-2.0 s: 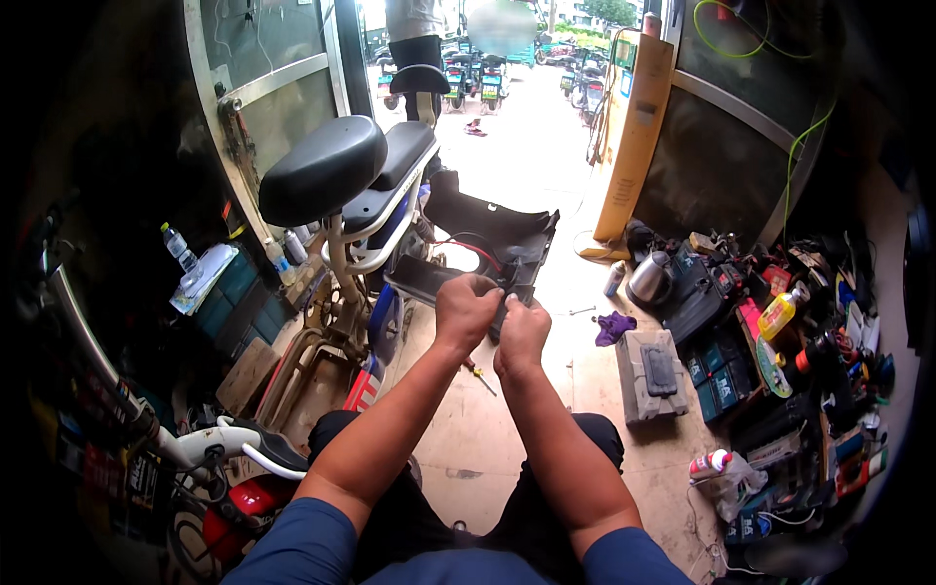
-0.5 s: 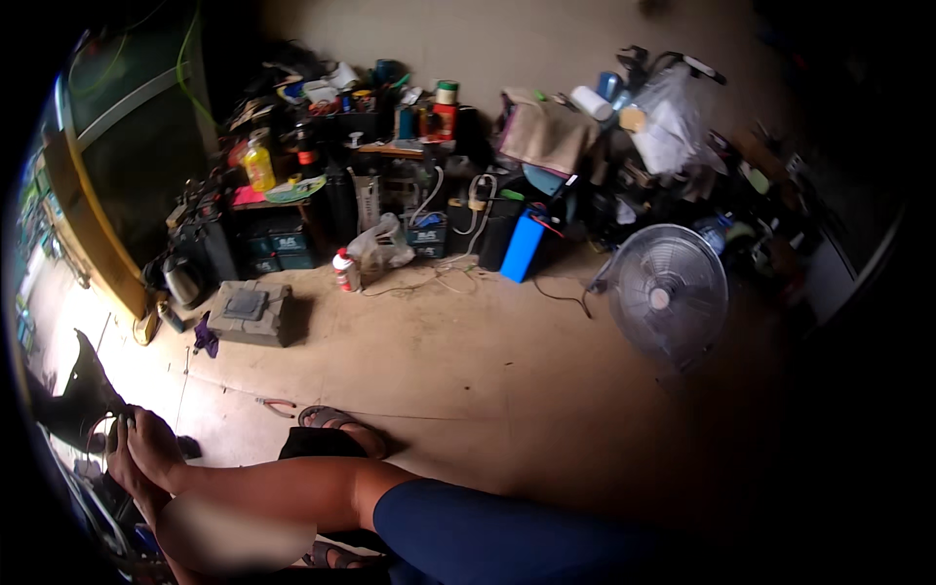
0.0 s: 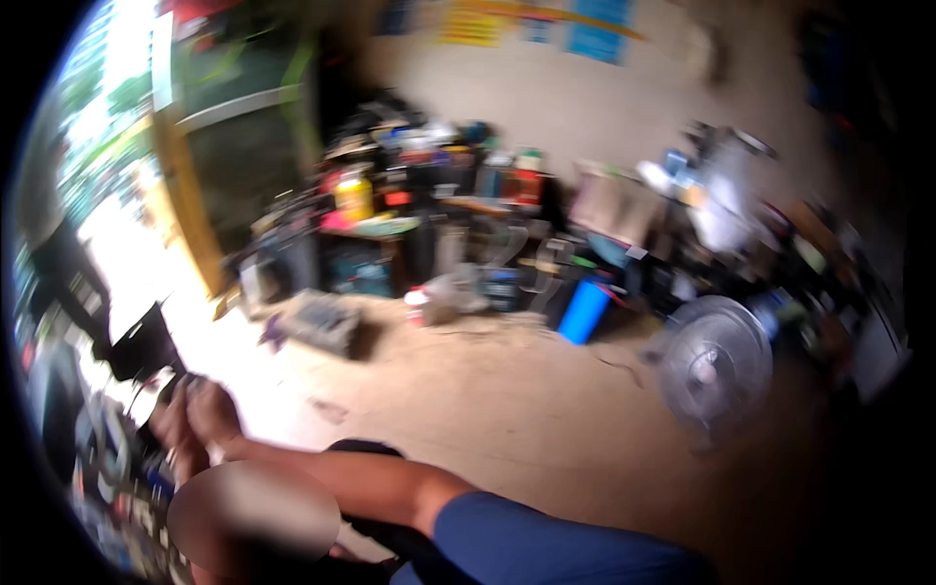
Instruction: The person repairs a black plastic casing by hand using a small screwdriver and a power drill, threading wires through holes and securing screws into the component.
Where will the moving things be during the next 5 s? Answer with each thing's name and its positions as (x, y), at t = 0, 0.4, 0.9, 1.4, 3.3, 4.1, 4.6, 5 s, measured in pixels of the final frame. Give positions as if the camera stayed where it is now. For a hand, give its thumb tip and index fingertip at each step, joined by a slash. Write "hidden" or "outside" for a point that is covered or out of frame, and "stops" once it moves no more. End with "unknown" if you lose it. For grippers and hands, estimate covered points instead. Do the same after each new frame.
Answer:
black plastic casing with wires: (149, 363) (150, 373) (149, 380) (147, 384) (181, 314) (241, 288) (234, 293) (233, 288)
left hand: (178, 385)/(176, 377) (177, 394)/(177, 392) (176, 401)/(179, 402) (174, 402)/(175, 402) (201, 334)/(213, 331) (257, 313)/(267, 314) (249, 314)/(258, 312) (253, 316)/(259, 313)
right hand: (186, 387)/(194, 396) (189, 394)/(181, 400) (189, 404)/(179, 406) (188, 407)/(177, 406) (223, 333)/(217, 327) (277, 311)/(274, 312) (278, 320)/(274, 317) (281, 318)/(273, 315)

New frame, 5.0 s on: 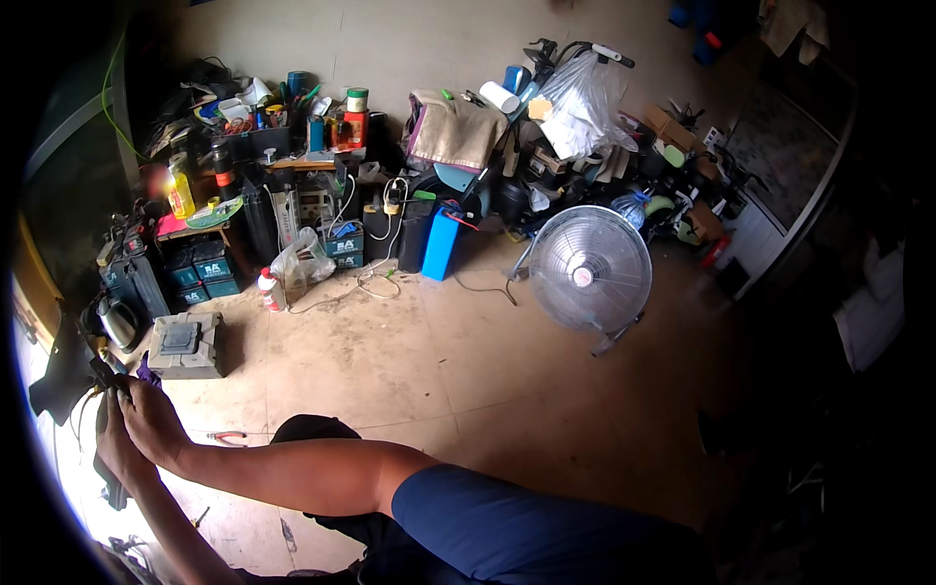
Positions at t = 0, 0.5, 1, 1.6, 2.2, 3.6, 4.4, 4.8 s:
black plastic casing with wires: (78, 377) (77, 374) (88, 389) (88, 380) (69, 395) (75, 385) (70, 399) (84, 383)
left hand: (108, 395)/(113, 386) (113, 391)/(111, 378) (120, 400)/(109, 384) (122, 396)/(111, 389) (110, 406)/(102, 390) (110, 400)/(105, 385) (101, 413)/(94, 398) (124, 411)/(111, 391)
right hand: (124, 395)/(117, 393) (126, 385)/(123, 386) (126, 391)/(140, 416) (128, 393)/(122, 390) (120, 400)/(114, 398) (121, 394)/(118, 396) (113, 405)/(118, 407) (125, 395)/(117, 394)

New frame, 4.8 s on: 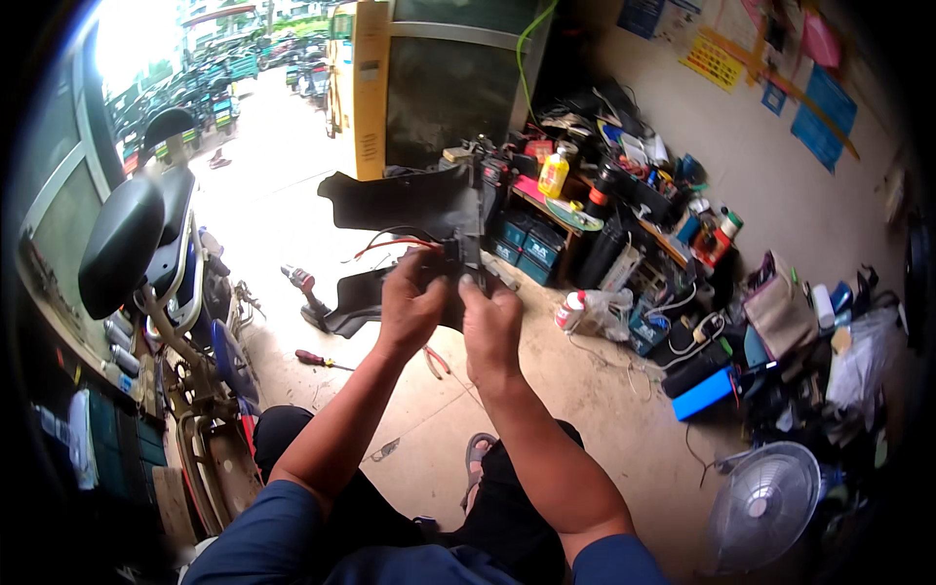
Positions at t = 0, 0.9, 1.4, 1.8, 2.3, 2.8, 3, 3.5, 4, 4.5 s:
black plastic casing with wires: (431, 227) (425, 241) (459, 239) (441, 249) (443, 268) (430, 258) (427, 253) (437, 282) (443, 308) (446, 315)
left hand: (444, 280)/(446, 256) (442, 272)/(445, 261) (362, 273)/(364, 264) (323, 394)/(322, 396) (320, 417)/(314, 421) (325, 376)/(324, 379) (317, 323)/(317, 321) (419, 261)/(424, 256) (438, 280)/(444, 278) (438, 290)/(444, 287)
right hand: (473, 277)/(461, 268) (471, 284)/(454, 276) (504, 262)/(496, 254) (498, 261)/(490, 257) (490, 274)/(488, 269) (480, 272)/(475, 265) (477, 273)/(476, 250) (478, 303)/(469, 271) (493, 326)/(483, 296) (498, 331)/(486, 302)

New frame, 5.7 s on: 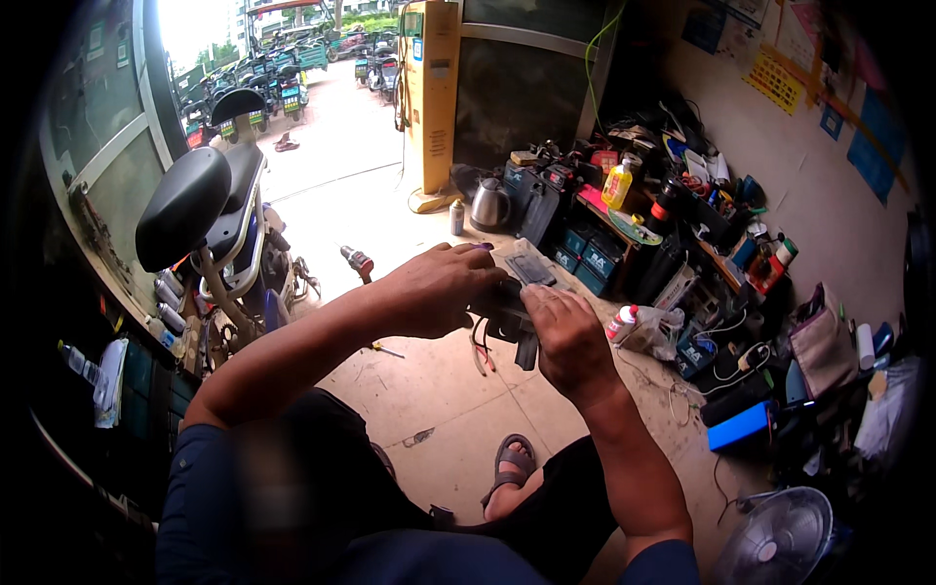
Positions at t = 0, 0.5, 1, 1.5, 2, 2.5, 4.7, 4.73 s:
black plastic casing with wires: (497, 307) (502, 313) (501, 299) (482, 280) (442, 313) (448, 329) (437, 305) (437, 304)
left hand: (474, 316)/(506, 273) (470, 307)/(497, 285) (470, 288)/(495, 262) (472, 298)/(477, 292) (446, 309)/(452, 312) (450, 329)/(457, 328) (453, 340)/(458, 333) (452, 340)/(458, 333)
right hand: (542, 322)/(532, 293) (535, 324)/(526, 298) (538, 315)/(531, 287) (531, 307)/(533, 278) (481, 351)/(484, 312) (474, 329)/(474, 311) (465, 324)/(467, 321) (464, 323)/(468, 321)

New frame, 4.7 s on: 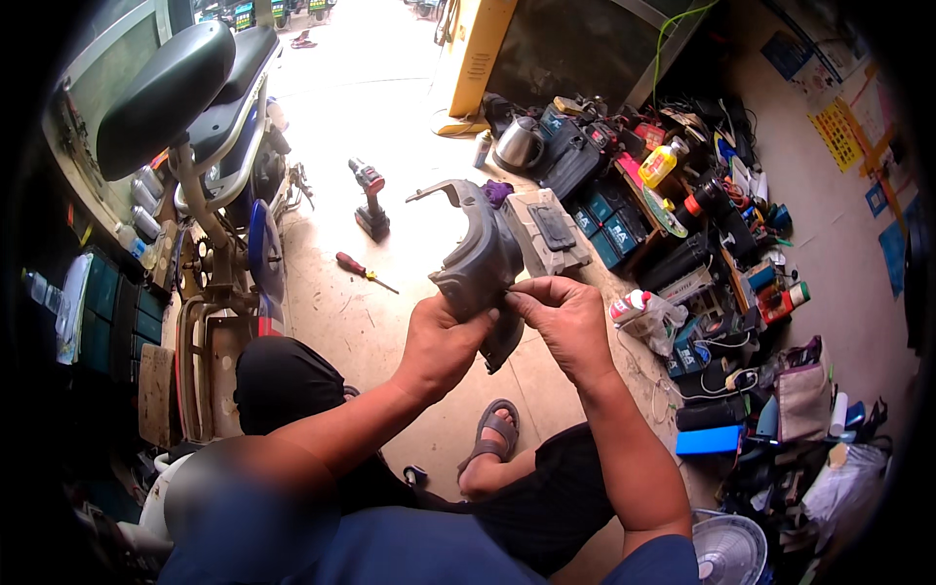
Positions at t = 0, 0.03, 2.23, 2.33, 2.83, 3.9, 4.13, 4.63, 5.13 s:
black plastic casing with wires: (480, 263) (480, 263) (431, 267) (438, 263) (458, 270) (489, 319) (478, 324) (473, 296) (453, 303)
left hand: (492, 313)/(500, 304) (492, 313)/(500, 304) (459, 301)/(458, 291) (451, 275)/(459, 269) (457, 312)/(473, 267) (451, 318)/(486, 294) (443, 313)/(471, 293) (446, 269)/(478, 246) (453, 255)/(454, 255)
right hand: (511, 295)/(512, 291) (511, 295)/(512, 291) (462, 307)/(468, 279) (472, 301)/(480, 269) (515, 300)/(508, 259) (512, 322)/(507, 297) (514, 309)/(507, 291) (524, 275)/(514, 270) (503, 285)/(491, 284)

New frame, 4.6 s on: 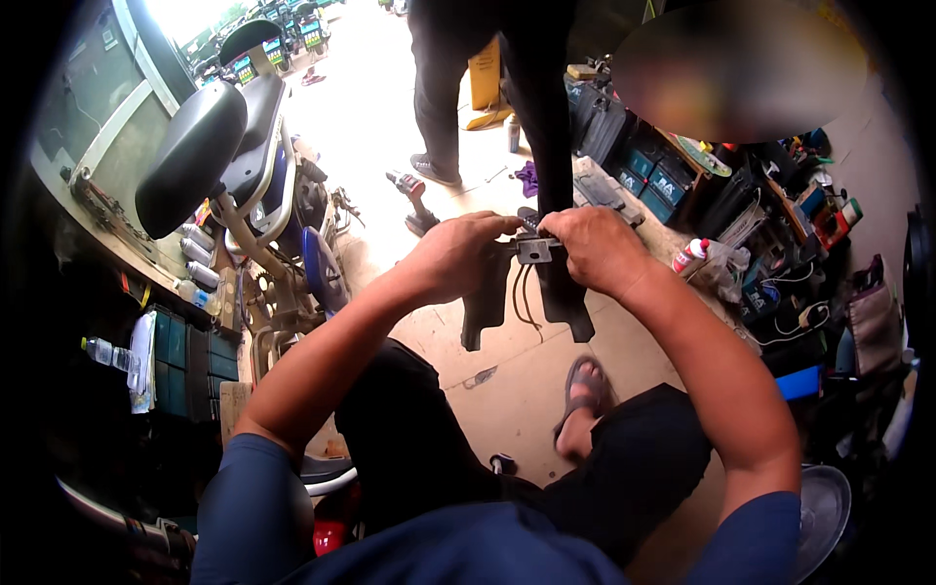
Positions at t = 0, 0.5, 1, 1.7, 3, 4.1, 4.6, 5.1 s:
black plastic casing with wires: (524, 271) (509, 282) (479, 255) (489, 267) (492, 271) (516, 222) (550, 158) (546, 165)
left hand: (491, 250)/(517, 221) (495, 235)/(501, 236) (446, 193)/(462, 210) (452, 205)/(464, 225) (484, 212)/(485, 221) (431, 193)/(429, 199) (414, 313)/(418, 309) (427, 342)/(429, 340)
right hand: (569, 241)/(559, 238) (555, 256)/(544, 258) (520, 237)/(506, 234) (509, 226)/(492, 227) (498, 252)/(506, 233) (544, 196)/(528, 188) (594, 158)/(584, 160) (585, 161)/(578, 160)

